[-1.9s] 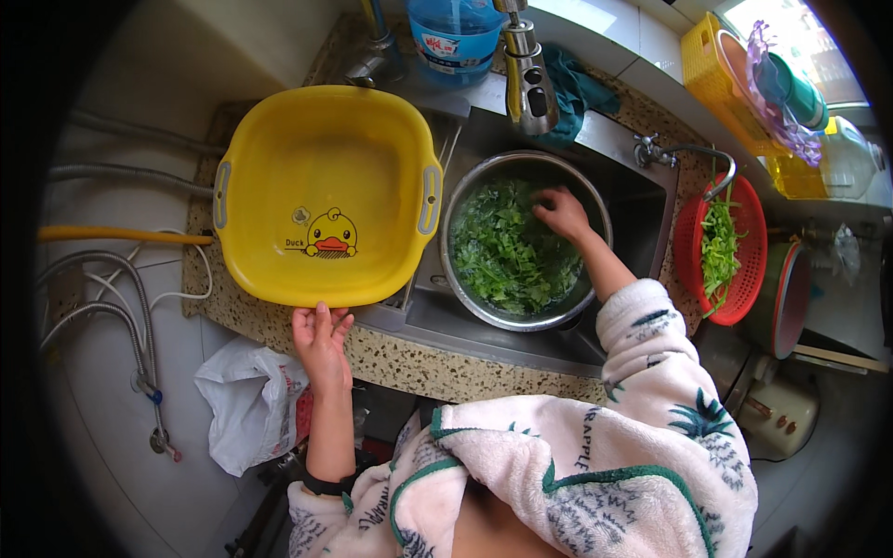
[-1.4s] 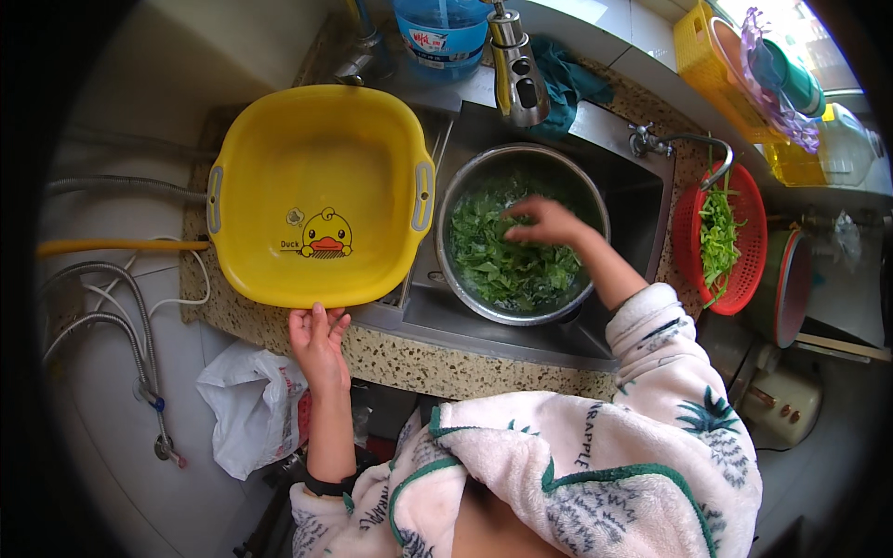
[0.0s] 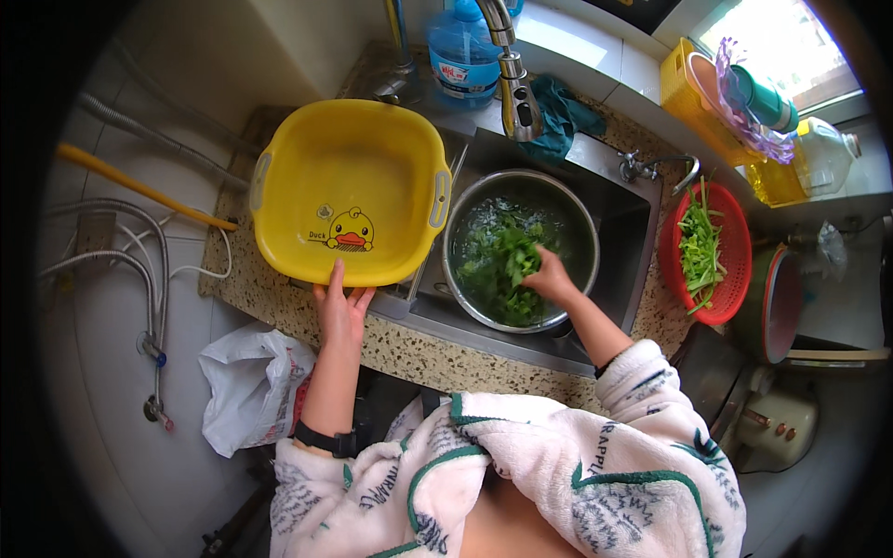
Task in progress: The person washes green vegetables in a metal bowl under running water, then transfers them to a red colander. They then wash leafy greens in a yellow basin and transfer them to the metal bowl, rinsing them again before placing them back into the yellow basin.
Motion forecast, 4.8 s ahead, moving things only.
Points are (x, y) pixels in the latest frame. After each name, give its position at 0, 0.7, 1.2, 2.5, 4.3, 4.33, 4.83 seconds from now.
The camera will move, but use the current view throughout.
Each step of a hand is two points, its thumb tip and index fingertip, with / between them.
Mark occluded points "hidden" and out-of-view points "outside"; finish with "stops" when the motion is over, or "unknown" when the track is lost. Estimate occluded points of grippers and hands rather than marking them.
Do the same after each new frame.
yellow plastic basin with duck print: (350, 193) (380, 203) (403, 222) (347, 236) (372, 230) (374, 229) (366, 231)
bunch of leafy greens: (508, 265) (564, 215) (399, 243) (353, 243) (377, 244) (379, 243) (371, 244)
handful of leafy greens: hidden (498, 293) (498, 293) (506, 262) (529, 211) (526, 200) hidden
left hand: (339, 264)/(333, 261) (375, 294)/(371, 282) (398, 303)/(395, 294) (337, 324)/(329, 309) (358, 320)/(354, 306) stops
right hand: (519, 280)/(521, 249) (563, 242)/(575, 203) (436, 259)/(424, 224) (555, 221)/(556, 217) (530, 224)/(527, 205) (529, 217)/(527, 197) (420, 286)/(410, 262)

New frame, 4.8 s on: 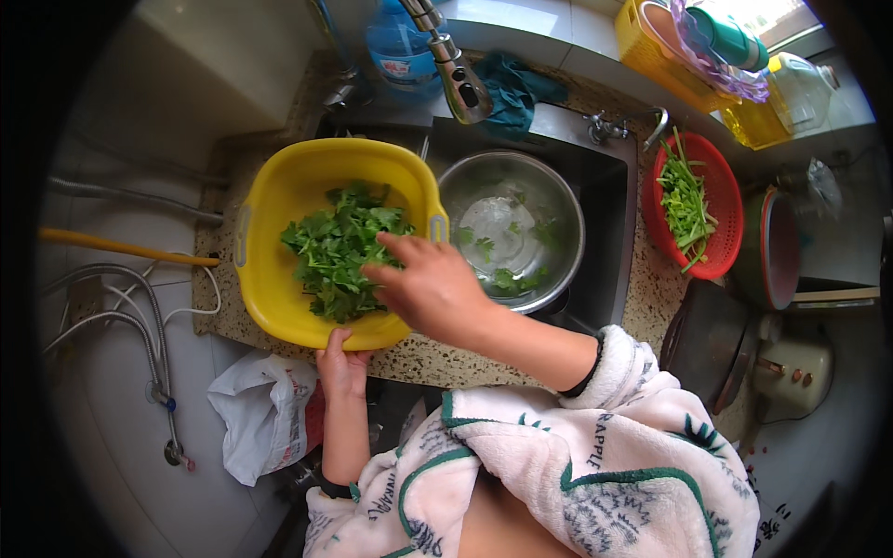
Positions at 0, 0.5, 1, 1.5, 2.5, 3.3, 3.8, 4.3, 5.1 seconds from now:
right hand: (397, 289)/(383, 267) (542, 216)/(551, 216) (524, 194)/(526, 198) (510, 262)/(510, 264) (540, 203)/(533, 184) (468, 196)/(461, 186) (394, 243)/(353, 227) (318, 287)/(306, 228) (408, 230)/(386, 193)

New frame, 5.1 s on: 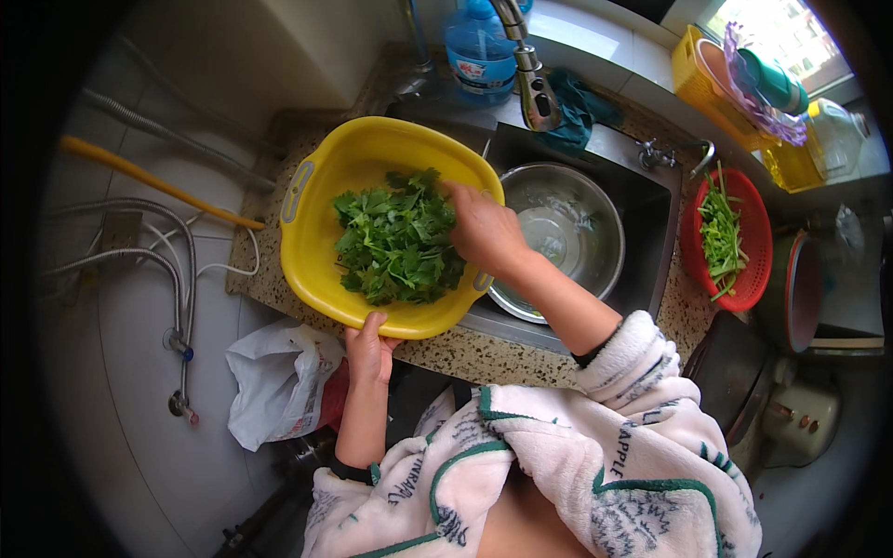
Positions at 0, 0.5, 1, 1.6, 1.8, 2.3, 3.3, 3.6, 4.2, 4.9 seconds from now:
yellow plastic basin with duck print: (391, 227) (389, 229) (385, 232) (383, 241) stops
left hand: (381, 313)/(373, 298) (384, 312)/(379, 299) (379, 314)/(375, 304) (373, 326)/(367, 314) (373, 329)/(370, 319) (372, 328)/(367, 315) stops
right hand: (465, 222)/(450, 184) (433, 210)/(402, 178) (488, 187)/(484, 175) (515, 261)/(509, 242) (516, 248)/(511, 251) (486, 253)/(483, 250) (523, 299)/(524, 295) (509, 291)/(510, 290) (539, 312)/(536, 309) (564, 325)/(558, 314)

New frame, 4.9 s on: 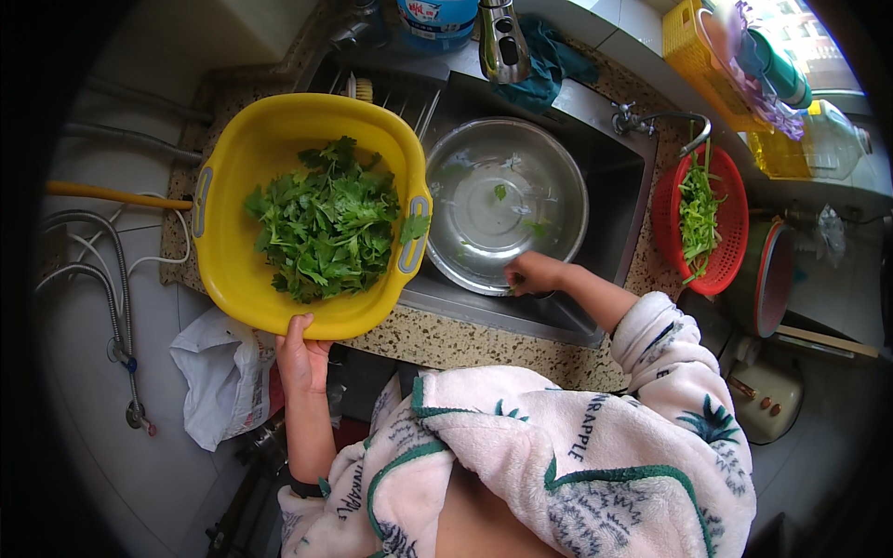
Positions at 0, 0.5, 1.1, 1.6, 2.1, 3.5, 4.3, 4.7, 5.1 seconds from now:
yellow plastic basin with duck print: (313, 216) (315, 215) (318, 212) (316, 213) (316, 218) (321, 211) (329, 202) (336, 199) (337, 200)
bunch of leafy greens: (325, 223) (327, 223) (331, 223) (323, 221) (328, 227) (324, 234) (341, 221) (344, 218) (349, 218)
left hand: (304, 314)/(299, 300) (305, 316)/(301, 299) (312, 312)/(304, 297) (309, 312)/(301, 293) (306, 318)/(300, 304) (315, 311)/(304, 291) (320, 291)/(318, 279) stops
right hand: (519, 294)/(513, 283) (502, 248)/(499, 243) (526, 151)/(523, 136) (342, 245)/(311, 214) (552, 203)/(548, 200) (358, 221)/(329, 202) (383, 200)/(377, 165) (391, 215)/(397, 191) (437, 240)/(445, 235)

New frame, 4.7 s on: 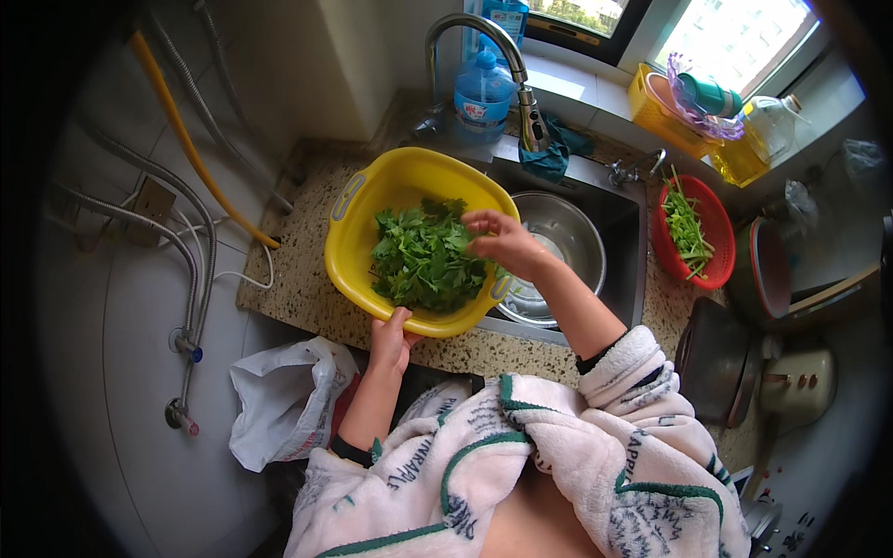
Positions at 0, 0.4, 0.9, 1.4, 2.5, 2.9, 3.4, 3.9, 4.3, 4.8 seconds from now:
yellow plastic basin with duck print: (421, 241) (422, 243) (414, 247) (366, 271) (361, 281) (357, 267) (358, 270) (359, 270) (356, 268) (344, 268)
stainless steel bowl: (544, 259) (544, 259) (544, 259) (533, 263) (547, 260) (550, 261) (576, 255) (582, 237) (581, 250) (581, 246)
bunch of leafy greens: (427, 257) (430, 256) (423, 260) (378, 276) (371, 287) (369, 272) (369, 274) (370, 276) (367, 274) (356, 272)
left hand: (406, 309)/(403, 303) (408, 311)/(406, 307) (398, 318)/(394, 310) (361, 347)/(358, 338) (360, 356)/(357, 348) (355, 345)/(352, 334) (353, 346)/(351, 333) (355, 347)/(352, 336) (352, 346)/(348, 335) (343, 346)/(339, 336)
right hand: (470, 243)/(473, 228) (500, 267)/(505, 263) (498, 250)/(504, 245) (571, 298)/(575, 301) (596, 272)/(596, 278) (601, 296)/(598, 302) (626, 279)/(626, 278) (637, 239)/(640, 215) (643, 280)/(642, 278) (630, 288)/(629, 286)

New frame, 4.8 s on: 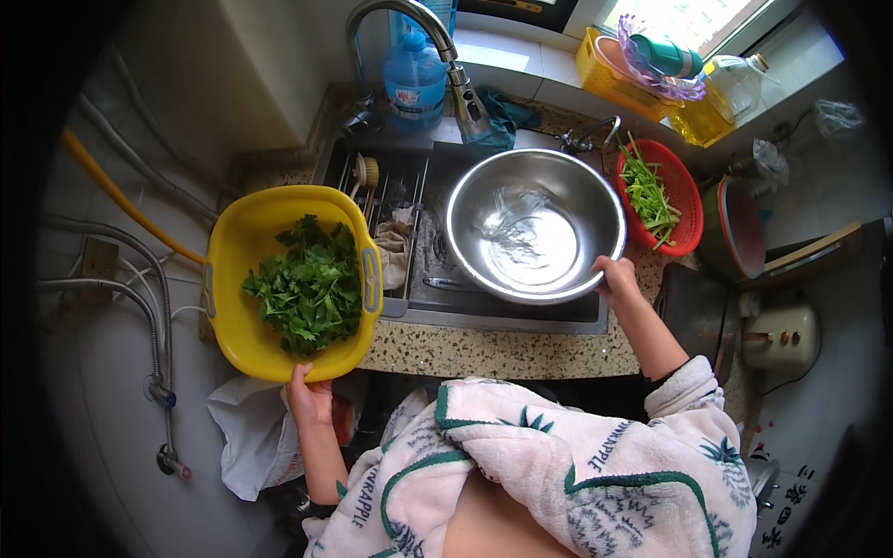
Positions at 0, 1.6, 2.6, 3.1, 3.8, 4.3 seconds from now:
yellow plastic basin with duck print: (293, 283) (304, 274) (310, 274) (370, 252) (461, 235) (490, 240)
stainless steel bowl: (536, 226) (525, 213) (493, 243) (500, 236) stops
bunch of leafy greens: (306, 286) (316, 280) (321, 279) (378, 264) (463, 252) (532, 235)
left hand: (305, 364)/(300, 354) (311, 354)/(307, 346) (317, 358)/(309, 346) (363, 339)/(356, 329) (447, 295)/(438, 286) (460, 278)/(424, 266)
right hand: (593, 264)/(592, 261) (605, 221)/(601, 194) (550, 259)/(555, 254) (524, 267)/(529, 257) (494, 341)/(504, 292) (536, 269)/(531, 269)

